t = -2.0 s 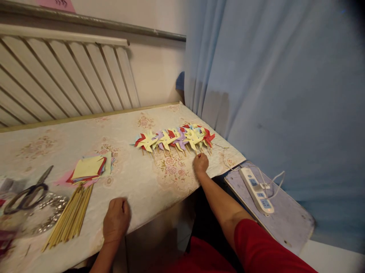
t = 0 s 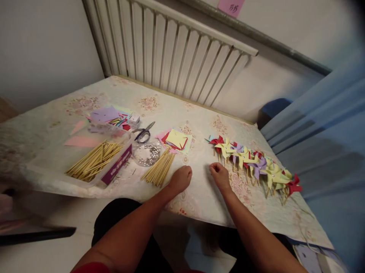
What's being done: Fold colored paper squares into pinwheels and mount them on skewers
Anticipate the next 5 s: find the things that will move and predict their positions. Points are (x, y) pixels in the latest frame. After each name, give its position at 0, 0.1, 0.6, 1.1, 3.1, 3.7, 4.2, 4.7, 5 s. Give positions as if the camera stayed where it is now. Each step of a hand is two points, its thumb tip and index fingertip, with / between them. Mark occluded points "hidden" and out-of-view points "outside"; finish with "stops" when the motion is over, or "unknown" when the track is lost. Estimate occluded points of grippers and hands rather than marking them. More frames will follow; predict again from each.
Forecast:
yellow paper square: (177, 139) (177, 139) (174, 138) (174, 137) (195, 136) (189, 149) (192, 154) (192, 161) (196, 169)
left hand: (189, 174)/(190, 177) (189, 173)/(190, 176) (189, 173)/(190, 177) (190, 173)/(191, 177) (191, 162)/(191, 165) (185, 156)/(186, 156) (185, 155)/(187, 155) (192, 161)/(193, 157) (195, 164)/(195, 161)
right hand: (211, 167)/(211, 169) (204, 159)/(203, 161) (176, 144)/(176, 139) (174, 144)/(175, 142) (203, 139)/(201, 139) (196, 151)/(197, 152) (199, 154)/(200, 155) (196, 162)/(195, 159) (199, 168)/(198, 165)

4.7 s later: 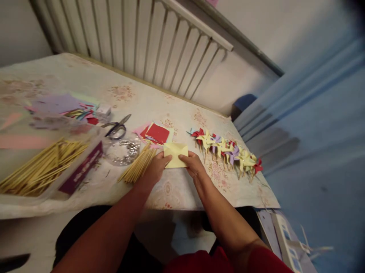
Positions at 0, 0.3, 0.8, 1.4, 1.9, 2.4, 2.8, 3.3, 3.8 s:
yellow paper square: (176, 155) (188, 163) (187, 167) (183, 167) (180, 165) (177, 157) (172, 150) (163, 154) (163, 154)
right hand: (180, 157)/(179, 153) (183, 162)/(182, 159) (180, 165)/(179, 163) (180, 166)/(179, 164) (181, 166)/(179, 162) (179, 157)/(179, 155) (176, 150)/(177, 150) (168, 141)/(166, 140) (156, 142)/(157, 138)

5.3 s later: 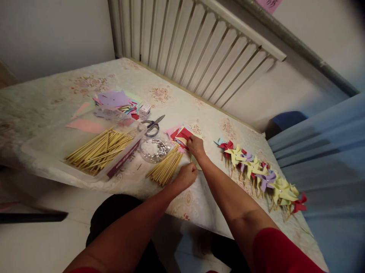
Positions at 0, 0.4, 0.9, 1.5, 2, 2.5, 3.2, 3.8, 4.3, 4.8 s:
red paper square: (186, 135) (189, 135) (200, 132) (210, 144) (202, 160) (199, 162) (202, 164) (201, 164) (202, 165) (207, 165)
left hand: (196, 171)/(196, 173) (196, 171)/(196, 173) (196, 169)/(196, 171) (198, 158)/(196, 156) (200, 158)/(200, 154) (197, 158)/(197, 154) (201, 162)/(202, 158) (204, 164)/(202, 159) (204, 164)/(203, 158) unknown
right hand: (190, 140)/(187, 142) (196, 136)/(192, 138) (208, 133)/(204, 133) (218, 146)/(217, 146) (210, 160)/(209, 160) (208, 166)/(207, 164) (205, 165)/(204, 163) (204, 165)/(202, 163) (203, 166)/(202, 163) (209, 165)/(209, 162)

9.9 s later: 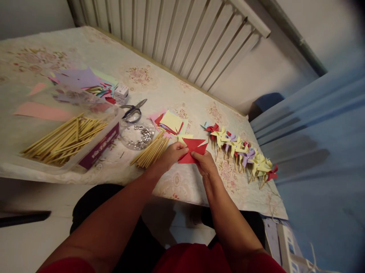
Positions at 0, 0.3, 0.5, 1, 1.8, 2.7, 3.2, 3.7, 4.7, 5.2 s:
right hand: (190, 153)/(191, 147) (190, 154)/(191, 148) (190, 154)/(191, 148) (190, 153)/(191, 147) (189, 152)/(189, 147) (189, 152)/(188, 149) (189, 153)/(189, 149) (187, 152)/(188, 149) (190, 165)/(190, 156) (190, 159)/(188, 154)

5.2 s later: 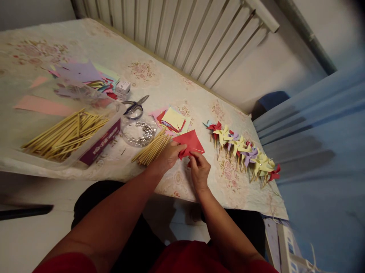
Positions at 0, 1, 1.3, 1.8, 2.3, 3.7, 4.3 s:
red paper square: (189, 144) (189, 145) (189, 145) (189, 145) (188, 146) (195, 157) (202, 148)
right hand: (192, 158)/(190, 152) (191, 150)/(190, 154) (191, 150)/(191, 155) (190, 151)/(190, 155) (190, 150)/(190, 155) (193, 157)/(194, 155) (200, 146)/(200, 144)

